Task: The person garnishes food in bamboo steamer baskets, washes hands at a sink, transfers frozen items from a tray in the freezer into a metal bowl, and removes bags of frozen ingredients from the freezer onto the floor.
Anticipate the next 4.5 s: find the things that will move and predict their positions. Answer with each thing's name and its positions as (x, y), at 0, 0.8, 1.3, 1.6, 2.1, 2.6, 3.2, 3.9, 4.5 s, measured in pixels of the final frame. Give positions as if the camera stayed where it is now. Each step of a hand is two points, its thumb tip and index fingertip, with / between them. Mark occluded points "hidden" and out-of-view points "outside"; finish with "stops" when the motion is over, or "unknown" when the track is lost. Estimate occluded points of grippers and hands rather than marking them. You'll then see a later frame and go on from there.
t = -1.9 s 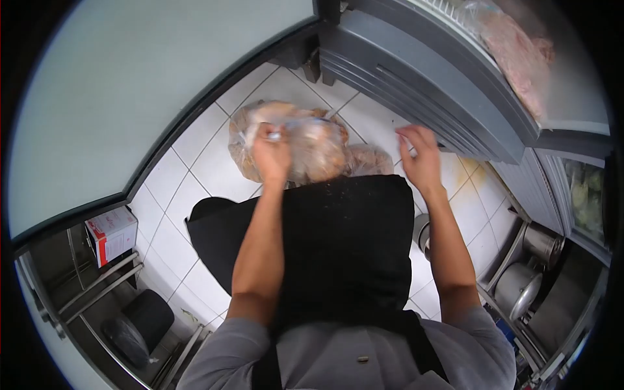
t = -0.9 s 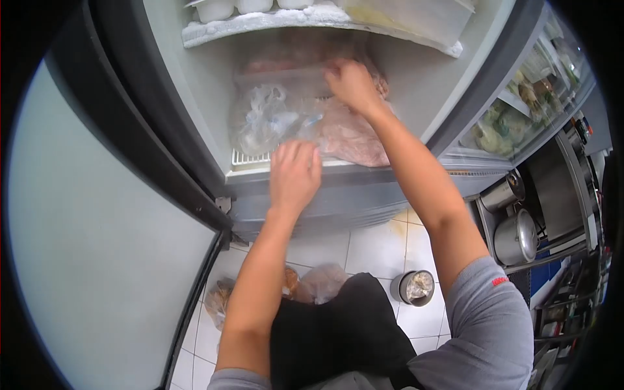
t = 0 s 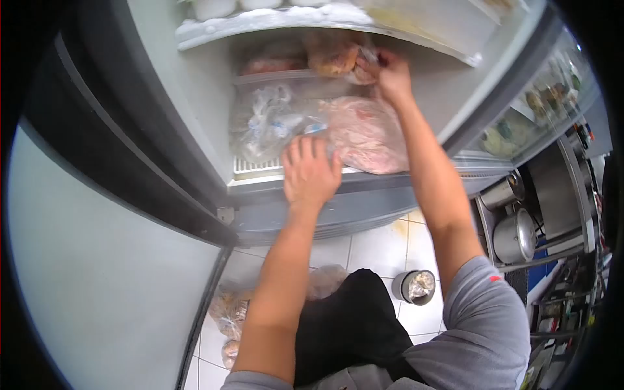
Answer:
clear bag of pale chicken pieces: (231, 353) (231, 353) (231, 353) (231, 353) (231, 353) (239, 362) (254, 360) (229, 350) (229, 350)
clear bag of pink-orange meat: (333, 57) (261, 296) (256, 367) (269, 357) (269, 357) (272, 372) hidden hidden hidden
left hand: (336, 151)/(319, 135) (257, 311)/(225, 292) (239, 367)/(225, 366) (269, 369)/(251, 366) (283, 357)/(280, 346) (228, 374)/(234, 372) (253, 357)/(249, 353) (325, 149)/(313, 145) (323, 152)/(312, 149)
right hand: (360, 58)/(365, 53) (316, 250)/(309, 243) (317, 233)/(304, 223) (319, 233)/(305, 224) (326, 230)/(317, 226) (326, 228)/(320, 224) (337, 226)/(336, 222) (334, 43)/(339, 36) (352, 35)/(359, 31)

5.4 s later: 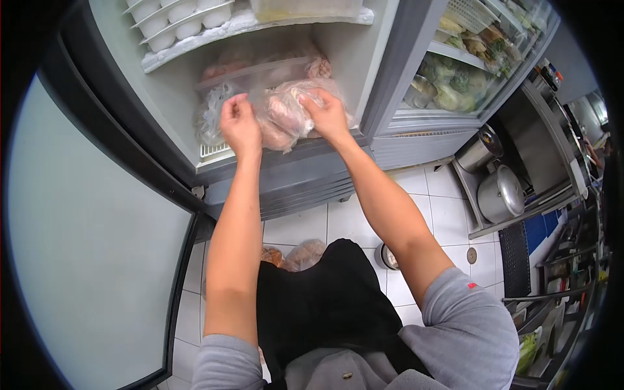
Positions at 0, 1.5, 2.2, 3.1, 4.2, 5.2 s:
knotted bag of raw pink chicken: (291, 111) (277, 107) (285, 111) (287, 116) (281, 114) (276, 108)
small bag of orange food: hidden hidden (309, 77) (337, 233) stops
knotted bag of yellow-green food: hidden hidden hidden hidden (279, 48) (341, 99)
left hand: (244, 95)/(245, 92) (282, 117)/(249, 103) stops
right hand: (299, 97)/(302, 93) (286, 47)/(291, 43) (327, 66)/(323, 64) (394, 169)/(385, 164) (296, 25)/(287, 32) (389, 92)/(350, 89)

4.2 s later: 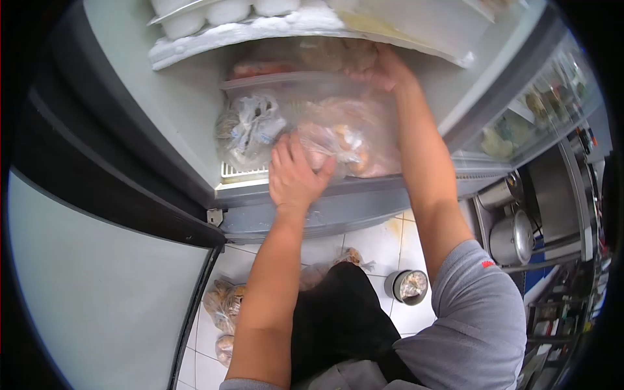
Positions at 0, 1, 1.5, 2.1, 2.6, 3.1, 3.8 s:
knotted bag of raw pink chicken: (331, 146) (326, 138) (335, 141) (318, 139) (315, 49) (300, 57) (298, 62)
knotted bag of yellow-green food: (336, 57) (414, 153) (395, 103) hidden hidden hidden hidden
left hand: (333, 157)/(295, 130) (334, 153)/(293, 130) (335, 153)/(294, 130) (311, 148)/(283, 123) (318, 150)/(302, 132) stops
right hand: (365, 35)/(348, 39) (464, 157)/(427, 143) (428, 105)/(402, 91) (327, 156)/(327, 119) (336, 27)/(341, 20) (281, 8)/(287, 3) outside

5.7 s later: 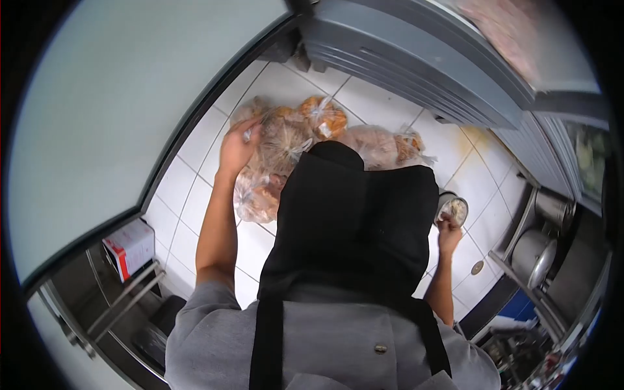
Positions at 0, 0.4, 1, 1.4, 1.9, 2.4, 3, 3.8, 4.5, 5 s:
labelled bag of orange pieces: (324, 116) (324, 116) (314, 121) (325, 122) (320, 122) (313, 112) (326, 102) (342, 109) stops
large bag of brown food: (285, 139) (284, 137) (290, 144) (310, 143) stops
left hand: (258, 128)/(255, 116) (299, 153)/(293, 136) (283, 157)/(281, 143) (309, 124)/(319, 113) (328, 120)/(332, 104) (301, 87)/(296, 84) (318, 78)/(323, 82) (346, 85)/(351, 89) (338, 92)/(336, 87) (363, 91)/(358, 111)
right hand: (445, 218)/(442, 212) (449, 138)/(444, 128) (325, 125)/(328, 112) (343, 116)/(345, 109) (343, 106)/(340, 108) (345, 123)/(348, 119) (335, 111)/(332, 111) (398, 126)/(403, 109) (390, 130)/(401, 126) (353, 133)/(349, 129)

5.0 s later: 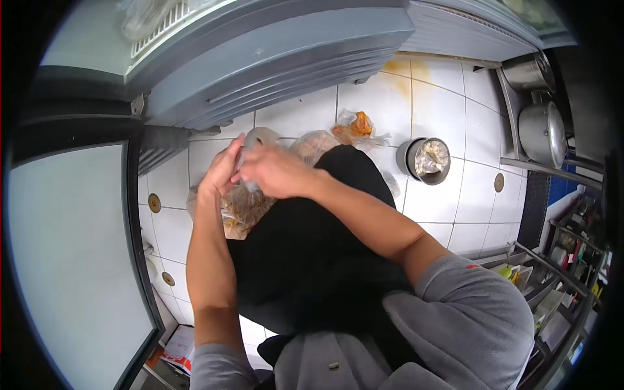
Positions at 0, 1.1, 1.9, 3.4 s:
labelled bag of orange pieces: (259, 148) (284, 153) (302, 140) hidden
left hand: (240, 133)/(254, 148) (283, 159)/(288, 159) (303, 154)/(304, 152) unknown
right hand: (259, 174)/(255, 173) (304, 161)/(302, 154) (311, 167)/(290, 143) unknown

